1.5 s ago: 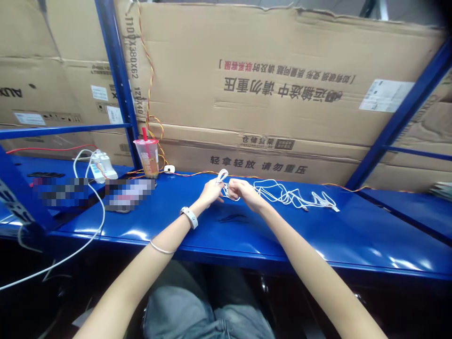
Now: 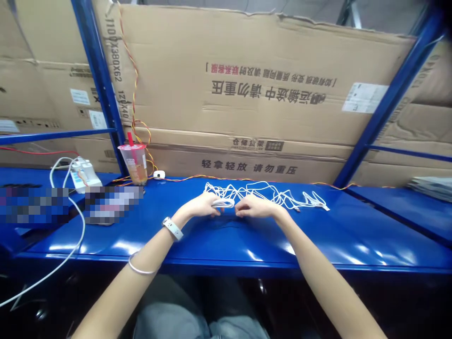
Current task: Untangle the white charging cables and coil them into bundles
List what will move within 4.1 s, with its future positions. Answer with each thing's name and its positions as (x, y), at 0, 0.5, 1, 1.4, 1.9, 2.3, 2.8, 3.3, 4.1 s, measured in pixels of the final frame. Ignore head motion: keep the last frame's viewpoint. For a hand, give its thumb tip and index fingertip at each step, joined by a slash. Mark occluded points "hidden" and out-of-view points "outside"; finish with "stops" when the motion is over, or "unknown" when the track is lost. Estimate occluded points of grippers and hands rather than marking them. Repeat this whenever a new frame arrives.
white charging cable: (222, 202) (226, 210) (225, 215) (224, 210) (228, 225) (229, 226) (228, 227) (228, 230) (226, 236)
left hand: (219, 213)/(224, 214) (221, 224)/(223, 220) (221, 230)/(218, 222) (220, 226)/(222, 219) (222, 228)/(221, 232) (221, 227)/(221, 231) (223, 228)/(220, 232) (218, 228)/(218, 232) (214, 236)/(217, 236)
right hand: (239, 214)/(242, 220) (240, 220)/(244, 223) (237, 228)/(242, 229) (236, 223)/(240, 221) (233, 227)/(235, 230) (236, 227)/(236, 230) (236, 228)/(237, 231) (237, 230)/(236, 233) (234, 227)/(235, 234)

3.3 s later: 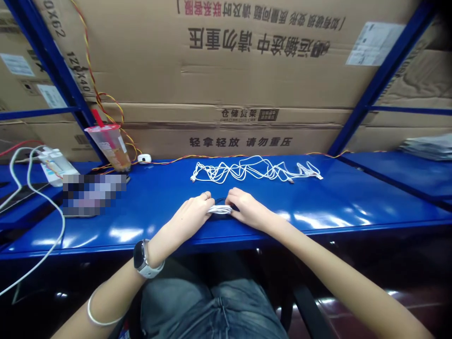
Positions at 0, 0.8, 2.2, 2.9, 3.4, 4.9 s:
white charging cable: (220, 209) (219, 215) (202, 198) (212, 199) (216, 199) (215, 166)
left hand: (210, 208)/(211, 212) (206, 216)/(210, 216) (206, 207)/(204, 204) (208, 202)/(207, 207) (205, 200)/(207, 202) (211, 155)/(226, 161)
right hand: (230, 208)/(228, 211) (227, 206)/(228, 212) (228, 207)/(224, 197) (225, 202)/(225, 203) (226, 200)/(225, 204) (220, 170)/(219, 172)

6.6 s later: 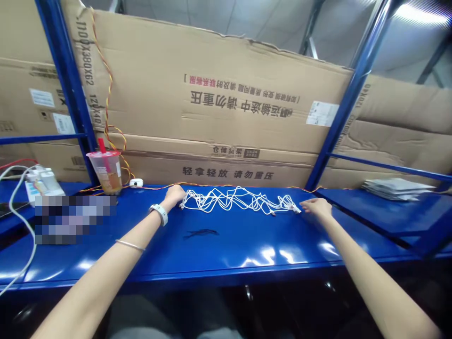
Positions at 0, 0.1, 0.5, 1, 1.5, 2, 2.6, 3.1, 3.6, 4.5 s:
bunch of tangled white cables: (239, 202) (239, 202) (234, 199) (224, 194) (212, 192) stops
bunch of black twist ties: (201, 234) (201, 234) (201, 234) (201, 234) (201, 234) (201, 231) (206, 230) (209, 224) (199, 206) (199, 207)
right hand: (301, 201)/(303, 204) (300, 201)/(302, 202) (267, 214)/(267, 196) (249, 201)/(250, 194) (236, 200)/(236, 189) (207, 231)/(205, 231) (210, 229)/(210, 233) (215, 226)/(211, 231) (198, 205)/(195, 202) (198, 209)/(200, 210)

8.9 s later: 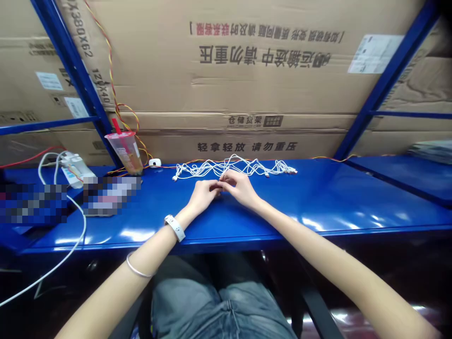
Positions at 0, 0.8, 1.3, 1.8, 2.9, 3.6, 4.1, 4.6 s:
bunch of black twist ties: (220, 185) (219, 186) (219, 186) (224, 185) (216, 182) (218, 197) stops
white charging cable: hidden hidden hidden hidden hidden hidden (191, 165) (190, 153)
left hand: (220, 189)/(225, 189) (220, 192)/(225, 192) (222, 192)/(223, 195) (228, 190)/(229, 190) (210, 185)/(216, 187) (203, 191)/(209, 188) (187, 167)/(182, 170) (187, 155)/(187, 156)
right hand: (218, 182)/(222, 185) (217, 184)/(219, 186) (217, 180)/(217, 184) (224, 170)/(224, 180) (230, 172)/(230, 181) (245, 174)/(240, 171) (242, 165)/(236, 161) (240, 163)/(235, 158)

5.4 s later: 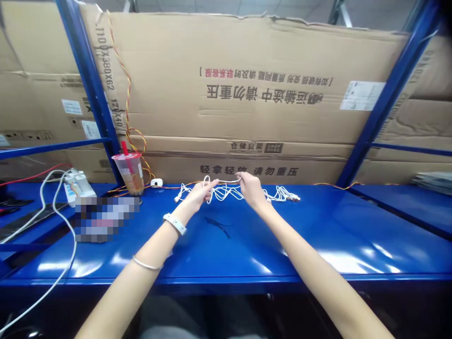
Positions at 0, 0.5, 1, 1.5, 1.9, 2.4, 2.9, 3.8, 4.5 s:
white charging cable: (213, 184) (210, 189) (203, 186) (219, 187) (223, 183) (214, 184) (209, 188) (200, 187) (219, 192)
left hand: (220, 180)/(212, 186) (216, 186)/(214, 189) (209, 177)/(204, 183) (229, 184)/(223, 183) (235, 185)/(232, 179) (217, 177)/(220, 180) (219, 182)/(213, 186) (198, 171)/(203, 181) (234, 196)/(233, 190)
right hand: (242, 178)/(234, 176) (214, 205)/(206, 203) (253, 186)/(252, 187) (247, 176)/(242, 170) (230, 174)/(225, 176) (236, 187)/(233, 180) (239, 197)/(242, 196) (223, 194)/(221, 194) (221, 187)/(222, 185)

